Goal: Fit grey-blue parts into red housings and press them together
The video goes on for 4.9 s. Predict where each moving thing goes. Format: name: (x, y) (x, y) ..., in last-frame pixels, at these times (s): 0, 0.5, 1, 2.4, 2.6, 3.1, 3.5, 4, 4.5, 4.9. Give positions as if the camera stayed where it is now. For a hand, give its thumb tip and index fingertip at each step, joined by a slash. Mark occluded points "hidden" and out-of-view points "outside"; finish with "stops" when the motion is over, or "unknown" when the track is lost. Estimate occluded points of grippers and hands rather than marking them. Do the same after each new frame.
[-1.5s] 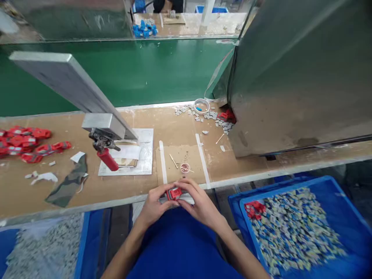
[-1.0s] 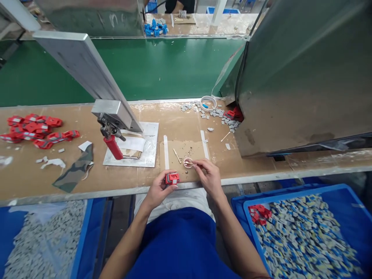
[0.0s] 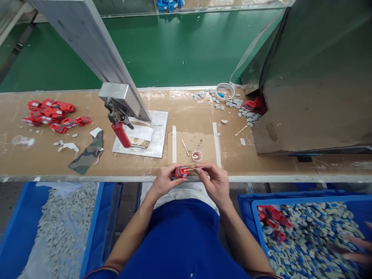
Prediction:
red plastic housing: (181, 172) (182, 173) (181, 173) (178, 170) (178, 170) (185, 185) (205, 237) (176, 239) (172, 197) (167, 190)
thin applicator stick: (191, 168) (188, 171) (190, 169) (200, 156) stops
grey-blue plastic part: hidden hidden hidden hidden hidden (328, 228) (280, 274) (199, 229) (192, 193) (190, 189)
left hand: (187, 181)/(186, 167) (187, 181)/(187, 167) (187, 181)/(186, 167) (182, 176)/(180, 165) (183, 175)/(179, 163) (188, 191)/(184, 171) (202, 250)/(209, 221) (172, 261)/(178, 216) (167, 211)/(177, 181) (160, 202)/(174, 176)
right hand: (196, 169)/(195, 168) (193, 171)/(191, 170) (196, 169)/(192, 170) (277, 182)/(272, 178) (311, 208)/(316, 210) (325, 217)/(323, 215) outside/(280, 252) (203, 240)/(199, 221) (196, 199)/(194, 185) (190, 195)/(190, 170)

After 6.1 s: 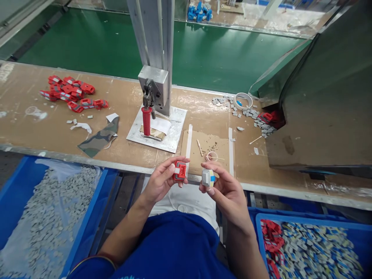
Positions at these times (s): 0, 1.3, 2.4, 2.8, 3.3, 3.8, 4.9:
red plastic housing: (180, 171) (182, 174) (170, 171) (159, 173) (139, 166) (121, 142) (152, 118)
grey-blue plastic part: (208, 178) (207, 177) (177, 165) (164, 165) (142, 158) (124, 135) hidden
red press lever: (146, 122) (146, 122) (146, 122) (146, 122) (146, 122) (137, 135) (138, 7)
left hand: (175, 165)/(184, 160) (184, 183)/(185, 166) (175, 173)/(176, 165) (158, 172)/(168, 165) (142, 171)/(147, 152) (125, 144)/(128, 135) (154, 126)/(152, 118)
right hand: (205, 187)/(206, 167) (204, 182)/(207, 164) (179, 166)/(174, 165) (164, 175)/(159, 155) (145, 175)/(137, 151) (138, 121)/(128, 122) outside

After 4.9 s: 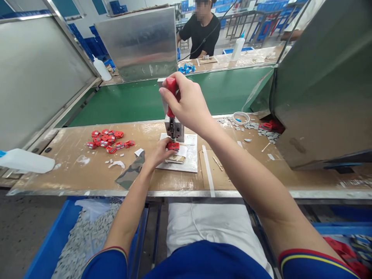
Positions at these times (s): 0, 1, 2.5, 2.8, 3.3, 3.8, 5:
red press lever: (171, 93) (170, 152) (173, 156) (174, 152) (170, 151) (167, 151) (160, 147)
right hand: (159, 87)/(162, 88) (167, 160)/(161, 160) (164, 163)/(170, 163) (167, 159)/(174, 164) (171, 169)/(173, 166) (169, 166)/(170, 161) (147, 155)/(156, 168)

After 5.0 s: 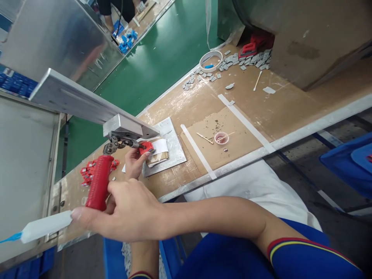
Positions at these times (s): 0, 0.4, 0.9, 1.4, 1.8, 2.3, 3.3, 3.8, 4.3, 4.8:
red press lever: (99, 184) (117, 182) (120, 182) (125, 179) (127, 177) (130, 174) (139, 160) (136, 160) stops
left hand: (151, 152)/(147, 145) (151, 150)/(147, 145) (151, 150)/(147, 147) (150, 150)/(146, 145) (150, 150)/(145, 145) (151, 150)/(147, 146) (151, 150)/(146, 144) (146, 193)/(147, 191) (242, 193)/(236, 190) outside
right hand: (64, 221)/(106, 213) (104, 200)/(123, 204) (105, 201)/(125, 204) (117, 195)/(129, 198) (118, 194)/(130, 194) (125, 190)/(136, 190) (137, 171)/(151, 174) (370, 171)/(351, 175) outside outside

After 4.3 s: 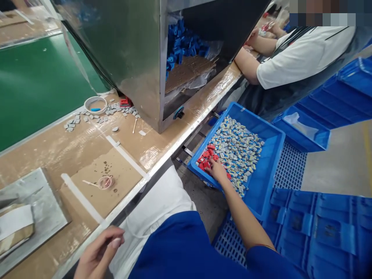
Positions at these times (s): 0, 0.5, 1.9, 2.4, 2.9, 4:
handful of red housings: hidden hidden hidden (196, 150) (48, 158) (77, 145)
handful of red housings: hidden (214, 167) (217, 164) (213, 160) (204, 153) (62, 162)
left hand: (122, 241)/(123, 237) (195, 182)/(197, 186) unknown
right hand: (205, 167)/(208, 162) (217, 172)/(221, 163) (213, 173)/(216, 160) unknown

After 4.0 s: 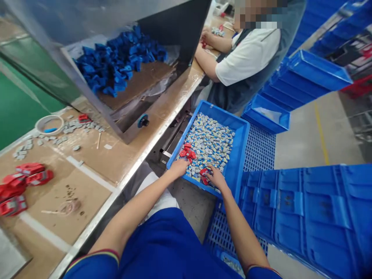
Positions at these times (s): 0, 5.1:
handful of red housings: (188, 153) outside
handful of red housings: (205, 175) (78, 177)
left hand: (187, 169)/(188, 168) outside
right hand: (206, 173)/(207, 167) (63, 176)/(73, 165)

